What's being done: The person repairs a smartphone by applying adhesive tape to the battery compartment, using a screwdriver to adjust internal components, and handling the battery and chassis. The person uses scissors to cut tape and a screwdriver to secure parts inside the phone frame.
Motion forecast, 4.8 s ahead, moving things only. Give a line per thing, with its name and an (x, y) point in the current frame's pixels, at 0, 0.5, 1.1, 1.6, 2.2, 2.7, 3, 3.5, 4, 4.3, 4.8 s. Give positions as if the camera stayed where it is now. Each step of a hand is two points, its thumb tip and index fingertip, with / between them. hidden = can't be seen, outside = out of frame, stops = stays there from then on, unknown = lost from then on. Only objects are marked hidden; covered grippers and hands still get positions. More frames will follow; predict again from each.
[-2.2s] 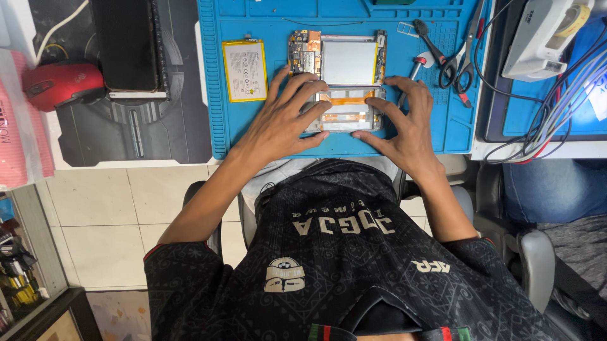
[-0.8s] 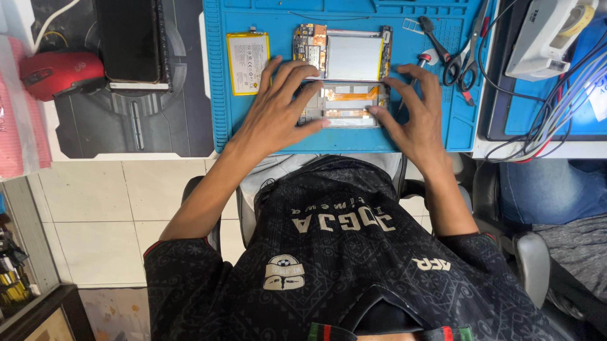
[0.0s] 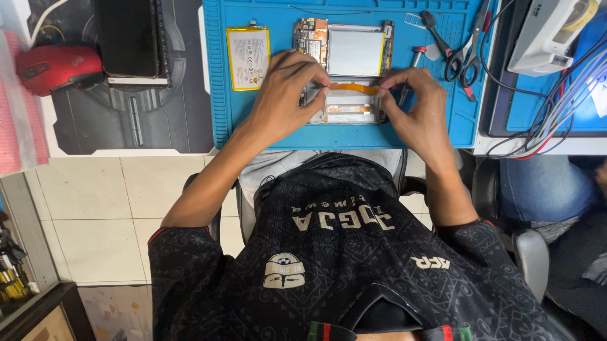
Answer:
orange flex ribbon cable: (353, 87) (356, 24) (347, 2) stops
gray phone chassis frame: (343, 103) (343, 103) (343, 101) (348, 104) (344, 71) (336, 78) (333, 78) (335, 90) (325, 89) (333, 87) (336, 90)
black and red toothbrush: (449, 55) (449, 55) (449, 55) (449, 55) (449, 55) (458, 34) (443, 44) hidden hidden hidden (427, 61)
left hand: (324, 92)/(323, 86) (315, 78)/(309, 32) (302, 129)/(299, 67) (314, 136)/(309, 65) (295, 53)/(384, 56) (300, 43)/(372, 47) (297, 49)/(369, 49) (294, 57)/outside (286, 58)/outside (293, 59)/(341, 8) (299, 58)/(346, 15)
right hand: (382, 92)/(387, 86) (384, 33)/(397, 13) (370, 125)/(387, 78) (372, 132)/(387, 73) (410, 89)/(434, 71) (457, 45)/(453, 42) (452, 51)/(451, 47) outside unknown

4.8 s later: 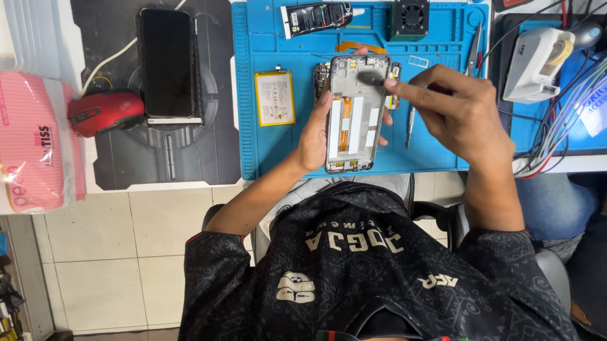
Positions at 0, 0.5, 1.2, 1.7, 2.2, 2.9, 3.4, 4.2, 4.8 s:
gray phone chassis frame: (357, 114) (355, 114) (354, 118) (356, 119) (361, 122) (357, 121) (355, 130) (361, 140) (359, 139)
black and red toothbrush: (432, 89) (435, 84) (447, 51) (449, 56) (436, 83) (409, 105) (423, 96) (451, 52) (440, 76)
left hand: (325, 89)/(361, 56) (326, 90)/(367, 67) (332, 89)/(372, 69) (332, 90)/(377, 73) (337, 93)/(382, 79) (333, 94)/(378, 90) (340, 97)/(386, 94) (352, 103)/(398, 123) (350, 101)/(397, 119)
right hand: (413, 94)/(393, 81) (419, 86)/(396, 79) (456, 65)/(418, 66) (455, 75)/(418, 77) (418, 84)/(393, 82) (395, 101)/(372, 85) (408, 94)/(379, 86) (436, 83)/(401, 88) (433, 95)/(395, 93)

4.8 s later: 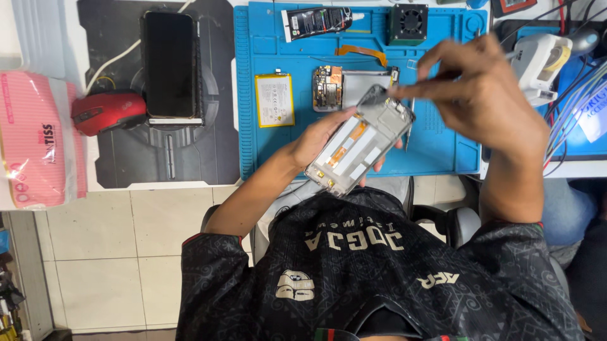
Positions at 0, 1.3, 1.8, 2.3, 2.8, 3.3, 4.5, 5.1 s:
gray phone chassis frame: (359, 141) (364, 131) (365, 131) (366, 131) (366, 130) (364, 128) (361, 132) (364, 136)
black and red toothbrush: (438, 80) (435, 114) (448, 120) (453, 121) (453, 107) (452, 103) (463, 92) (458, 100)
left hand: (350, 104)/(397, 122) (346, 100)/(387, 81) (345, 102)/(387, 87) (344, 103)/(384, 77) (346, 103)/(387, 81) (342, 98)/(382, 73) (340, 103)/(382, 77) (346, 107)/(393, 92)
right hand: (432, 99)/(394, 96) (410, 130)/(393, 109) (418, 133)/(398, 116) (425, 131)/(408, 115) (429, 125)/(415, 113) (419, 116)/(411, 107) (451, 102)/(441, 86) (442, 112)/(427, 106)

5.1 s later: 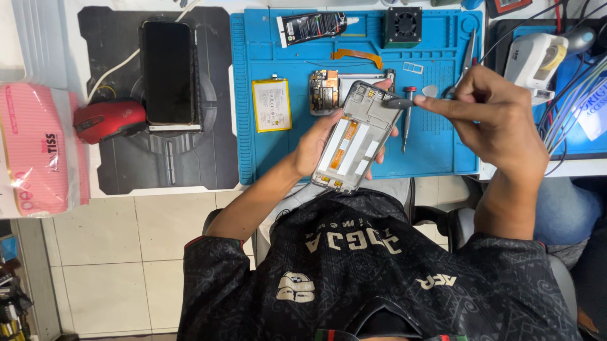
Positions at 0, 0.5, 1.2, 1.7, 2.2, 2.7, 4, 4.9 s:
gray phone chassis frame: (358, 137) (358, 142) (352, 136) (358, 137) (356, 137) (352, 131) (357, 135) (276, 76)
black and red toothbrush: (450, 99) (447, 106) (444, 113) (424, 105) (424, 100) (430, 119) (444, 118) (455, 43)
left hand: (338, 108)/(385, 93) (342, 111)/(388, 91) (336, 108)/(380, 87) (343, 112)/(388, 105) (343, 111)/(390, 114) (332, 106)/(373, 79) (339, 107)/(384, 99) (224, 77)/(286, 43)
right hand: (434, 111)/(419, 106) (431, 116)/(419, 105) (430, 122)/(416, 108) (408, 114)/(385, 101) (405, 110)/(390, 97) (420, 126)/(407, 115) (425, 131)/(416, 115) (442, 33)/(443, 13)

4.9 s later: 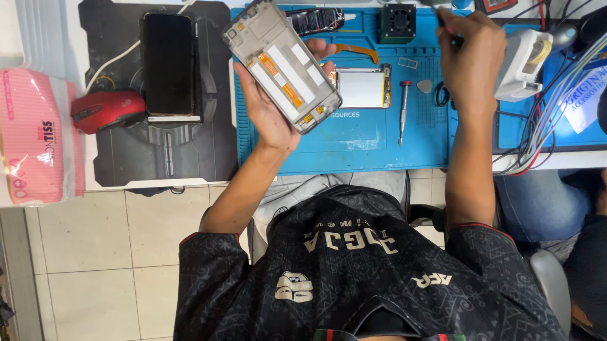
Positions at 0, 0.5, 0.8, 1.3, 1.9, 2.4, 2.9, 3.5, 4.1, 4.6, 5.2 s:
gray phone chassis frame: (283, 66) (289, 61) (289, 64) (291, 61) (299, 66) (295, 64) (296, 63) (301, 68) stops
black and red toothbrush: (455, 40) (472, 41) (482, 41) (501, 42) (475, 93) (436, 89) (460, 91) (415, 119) (416, 124) (398, 135) (392, 147)
left hand: (231, 66)/(294, 34) (244, 86)/(299, 29) (239, 90)/(310, 38) (242, 87)/(313, 37) (246, 85)/(317, 38) (246, 82)/(317, 38) (270, 79)/(318, 39) (339, 122)/(335, 60) (334, 123)/(312, 38) (340, 123)/(315, 43) (338, 119)/(295, 32)

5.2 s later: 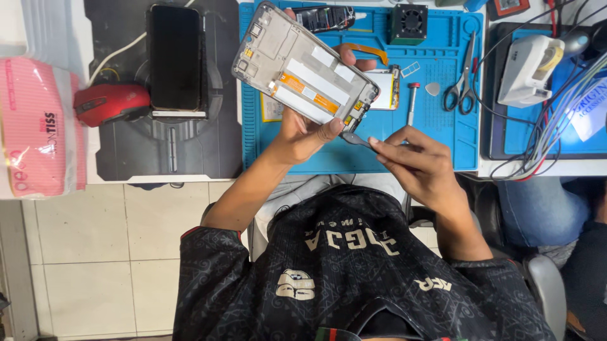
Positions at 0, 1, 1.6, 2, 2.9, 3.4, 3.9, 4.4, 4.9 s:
gray phone chassis frame: (305, 72) (313, 75) (319, 78) (323, 78) (317, 75) (310, 71) (310, 73) (314, 78) (307, 115)
black and red toothbrush: (396, 151) (431, 117) (430, 117) (431, 118) (423, 122) (410, 140) (410, 141) (415, 144) (467, 103)
left hand: (345, 122)/(301, 32) (351, 132)/(352, 66) (353, 132)/(353, 67) (354, 135)/(355, 68) (330, 113)/(354, 62) (311, 97)/(335, 53) (314, 99)/(332, 46) (296, 86)/(332, 53) (278, 130)/(323, 91)
right hand: (379, 158)/(372, 138) (410, 125)/(406, 105) (409, 125)/(405, 105) (408, 126)/(405, 105) (406, 133)/(394, 111) (395, 152)/(384, 132) (392, 150)/(383, 131) (401, 148)/(396, 132) (461, 113)/(463, 83)

